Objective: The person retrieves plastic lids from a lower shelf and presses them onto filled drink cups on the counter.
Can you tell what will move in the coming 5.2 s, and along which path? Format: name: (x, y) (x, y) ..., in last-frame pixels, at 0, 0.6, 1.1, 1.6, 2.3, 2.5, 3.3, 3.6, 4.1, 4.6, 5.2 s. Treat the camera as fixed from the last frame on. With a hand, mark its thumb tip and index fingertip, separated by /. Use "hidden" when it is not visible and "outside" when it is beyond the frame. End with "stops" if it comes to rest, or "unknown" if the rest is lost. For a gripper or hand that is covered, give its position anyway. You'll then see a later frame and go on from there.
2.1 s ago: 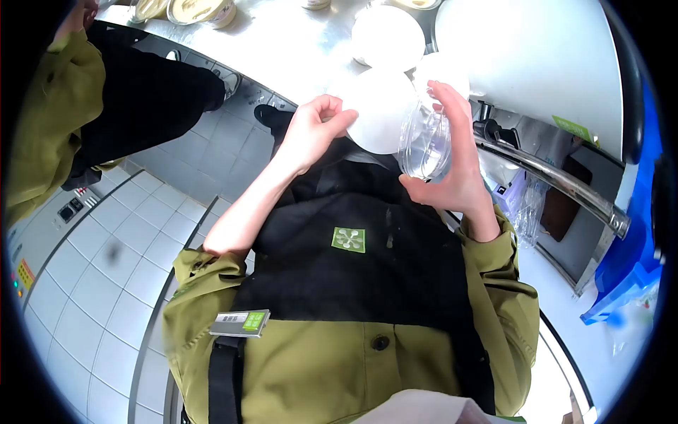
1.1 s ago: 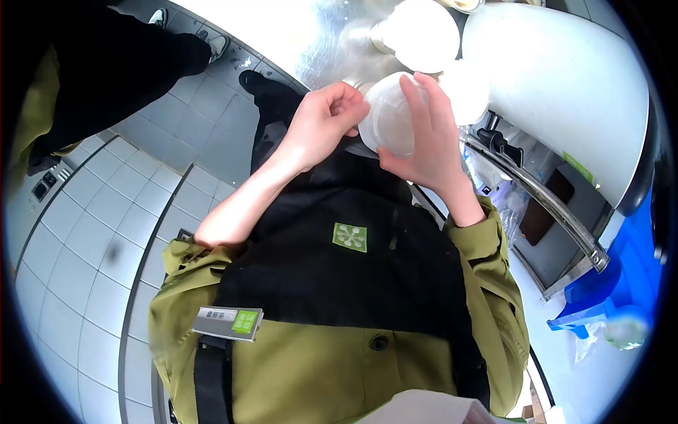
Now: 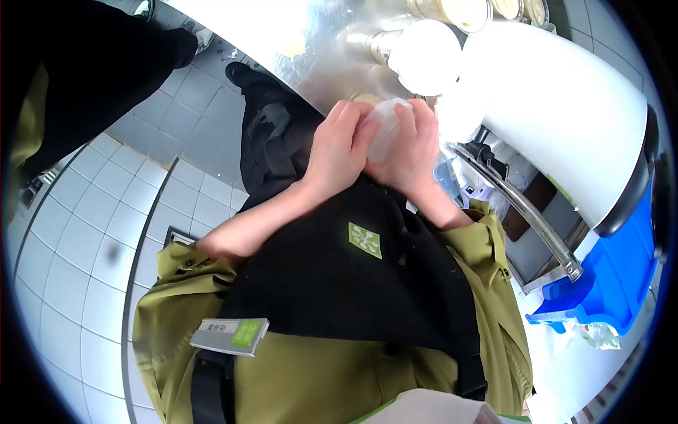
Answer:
left hand: (373, 120)/(366, 114) (374, 118)/(371, 107) (383, 112)/(380, 104) (382, 109)/(379, 106) (384, 107)/(377, 105) (369, 131)/(362, 120) (371, 120)/(371, 111) (382, 117)/(382, 106) (375, 115)/(376, 108) (381, 113)/(380, 108) (370, 121)/(379, 106)
right hand: (365, 146)/(395, 103) (360, 144)/(398, 103) (358, 143)/(404, 103) (354, 144)/(403, 103) (349, 150)/(404, 104) stops

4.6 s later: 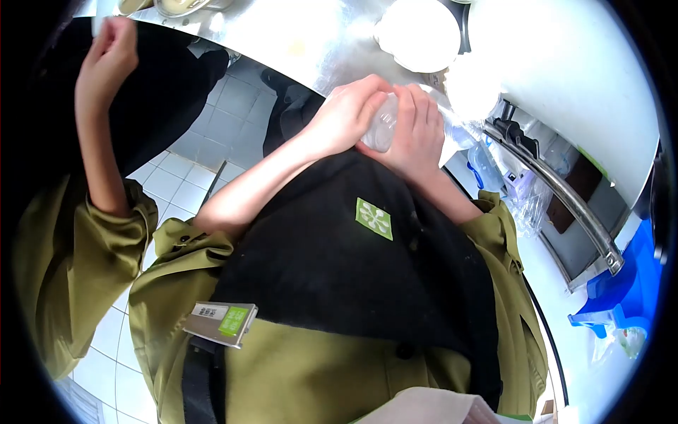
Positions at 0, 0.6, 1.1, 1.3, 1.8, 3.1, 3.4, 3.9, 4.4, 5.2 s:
clear plastic lid: (386, 121) (382, 120) (383, 121) (385, 120) (383, 122) (395, 126) (408, 119) (402, 123) (395, 131) (397, 126)
round white paper liner: (383, 121) (380, 120) (381, 121) (383, 120) (381, 122) (395, 126) (406, 119) (400, 123) (393, 131) (394, 127)
left hand: (383, 96)/(385, 92) (372, 105)/(382, 90) (366, 111)/(366, 105) (370, 108)/(371, 102) (381, 98)/(383, 95) (365, 142)/(366, 118) (384, 156)/(392, 146) (394, 97)/(401, 87) (382, 118)/(372, 126) (381, 102)/(377, 101)
right hand: (361, 135)/(399, 85) (362, 135)/(398, 85) (362, 134)/(396, 87) (363, 136)/(397, 87) (363, 135)/(398, 87) (396, 170)/(441, 122) (379, 133)/(440, 98) (378, 142)/(420, 91) (372, 146)/(411, 95) (378, 154)/(401, 104)

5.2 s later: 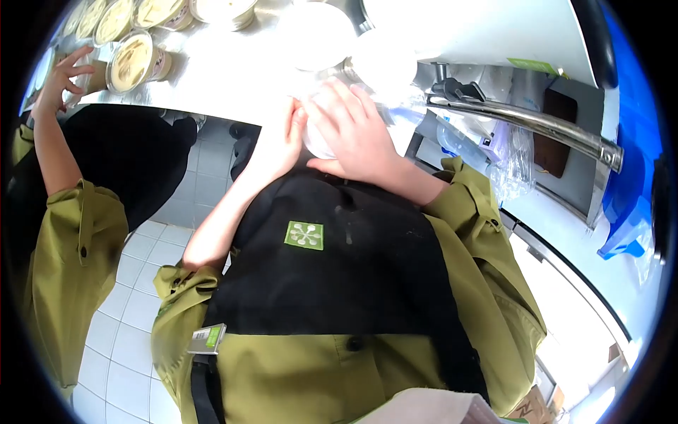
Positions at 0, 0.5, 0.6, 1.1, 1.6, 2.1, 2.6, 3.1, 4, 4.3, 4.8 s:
clear plastic lid: (323, 125) (336, 106) stops
round white paper liner: (321, 127) (336, 106) stops
clear plastic lid: hidden (399, 101) (398, 99) (410, 104) (413, 107) (423, 116) (468, 142) (469, 138) (462, 138) (461, 124) (252, 11)
round white paper liner: hidden hidden hidden hidden hidden (331, 181) (226, 96) outside outside (231, 16) (225, 25)
left hand: (300, 110)/(300, 111) (312, 180)/(322, 169) (306, 178)/(313, 161) (317, 184)/(319, 173) (320, 180)/(321, 173) (313, 191)/(313, 189) (181, 108)/(182, 110) (208, 30)/(206, 32) (203, 30)/(203, 30) (201, 49)/(209, 39) (189, 43)/(204, 46)
right hand: (316, 158)/(311, 102) (383, 119)/(418, 78) (382, 120)/(418, 75) (393, 122)/(432, 82) (399, 124)/(439, 86) (404, 133)/(450, 98) (437, 158)/(490, 118) (435, 154)/(494, 111) (428, 157)/(490, 105) (430, 158)/(482, 81) (246, 53)/outside

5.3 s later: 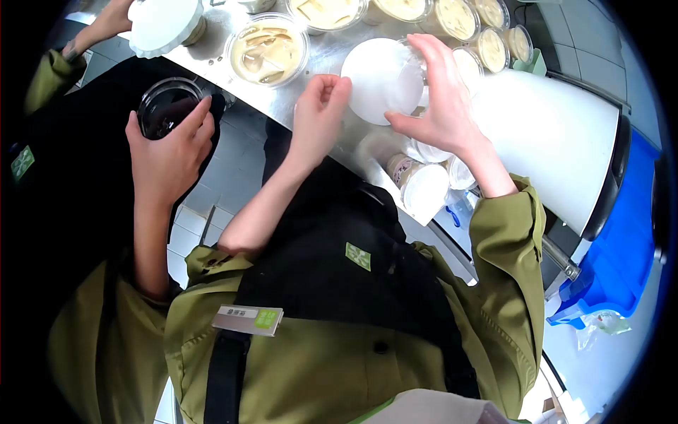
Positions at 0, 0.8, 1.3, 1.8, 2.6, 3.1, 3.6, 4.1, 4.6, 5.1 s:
clear plastic lid: (405, 85) (376, 84) (371, 82) (371, 83) (363, 84) (360, 87) (364, 84) (365, 90) stops
round white paper liner: (380, 82) (371, 83) (367, 82) (367, 83) (359, 85) (358, 87) (364, 84) (365, 90) stops
left hand: (340, 84)/(344, 91) (345, 91)/(343, 96) (342, 88)/(343, 92) (342, 87)/(342, 92) (351, 85)/(347, 81) (345, 83)/(347, 76) (349, 71)/(353, 62) (353, 66)/(358, 59) (350, 63)/(355, 60) (345, 83)/(347, 72)
right hand: (393, 109)/(410, 37) (379, 115)/(371, 49) (368, 116)/(366, 49) (368, 117)/(363, 52) (364, 112)/(359, 54) (357, 106)/(357, 52) (354, 108)/(361, 50) (358, 113)/(361, 54) stops

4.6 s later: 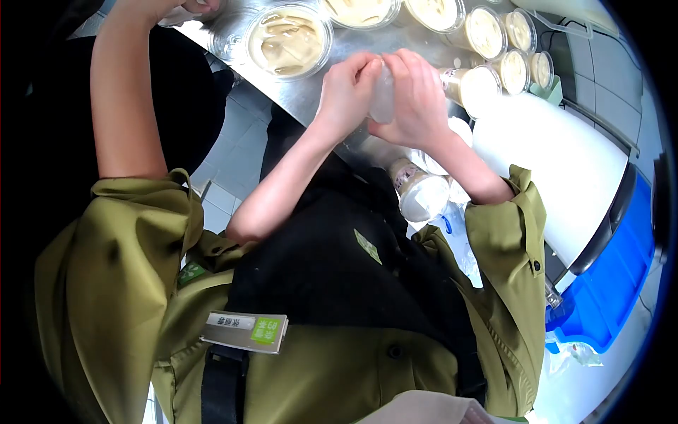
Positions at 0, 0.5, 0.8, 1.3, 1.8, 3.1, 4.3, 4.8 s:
clear plastic lid: (383, 92) (384, 95) (392, 94) (392, 89) (391, 94) (394, 132) stops
round white paper liner: (382, 92) (382, 95) (390, 93) (390, 88) (391, 94) (394, 132) stops
plastic cup of milk tea: (381, 98) (380, 101) (386, 99) (386, 92) (382, 97) (387, 129) stops
round white paper liner: hidden hidden hidden hidden hidden hidden (403, 254) (436, 254)
left hand: (371, 66)/(377, 63) (364, 85)/(367, 73) (362, 97)/(358, 87) (371, 72)/(371, 72) (358, 69)/(356, 63) (372, 129)/(355, 98) (409, 271)/(429, 255) (434, 248)/(441, 239)
right hand: (373, 114)/(384, 56) (376, 114)/(384, 59) (380, 118)/(413, 49) (365, 102)/(411, 60) (372, 115)/(409, 65) (366, 220)/(366, 220) (417, 262)/(419, 259) (437, 210)/(470, 200)

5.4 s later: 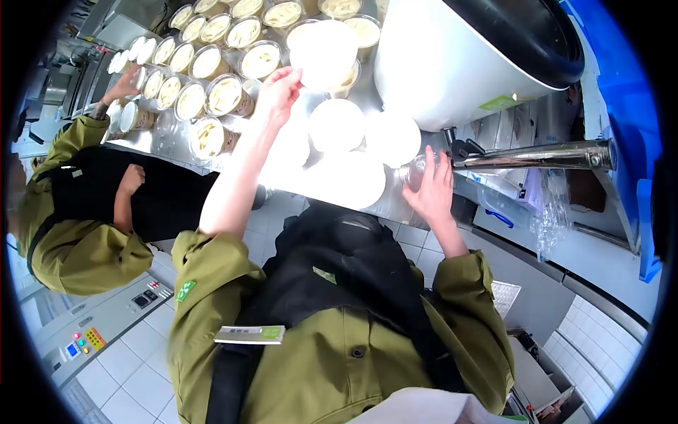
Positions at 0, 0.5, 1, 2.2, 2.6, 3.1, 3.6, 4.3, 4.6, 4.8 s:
round white paper liner: (323, 55) (338, 72) (336, 73) (299, 84) (284, 83) (287, 86) (284, 95) stops
clear plastic lid: (421, 172) (420, 172) (418, 169) (315, 85) (281, 82) (287, 84) (286, 93) stops
left hand: (300, 70)/(296, 70) (313, 74)/(306, 79) (313, 73)/(309, 81) (278, 87)/(279, 97) (273, 87)/(279, 93) (275, 88)/(281, 91) (275, 93)/(283, 92) (286, 76)/(290, 72) (287, 78)/(289, 70) (289, 82)/(290, 73)
right hand: (410, 185)/(432, 146) (407, 187)/(433, 148) (405, 183)/(432, 145) (303, 127)/(318, 52) (288, 106)/(279, 58) (290, 107)/(281, 64) (281, 113)/(287, 89) (287, 113)/(285, 69) stops

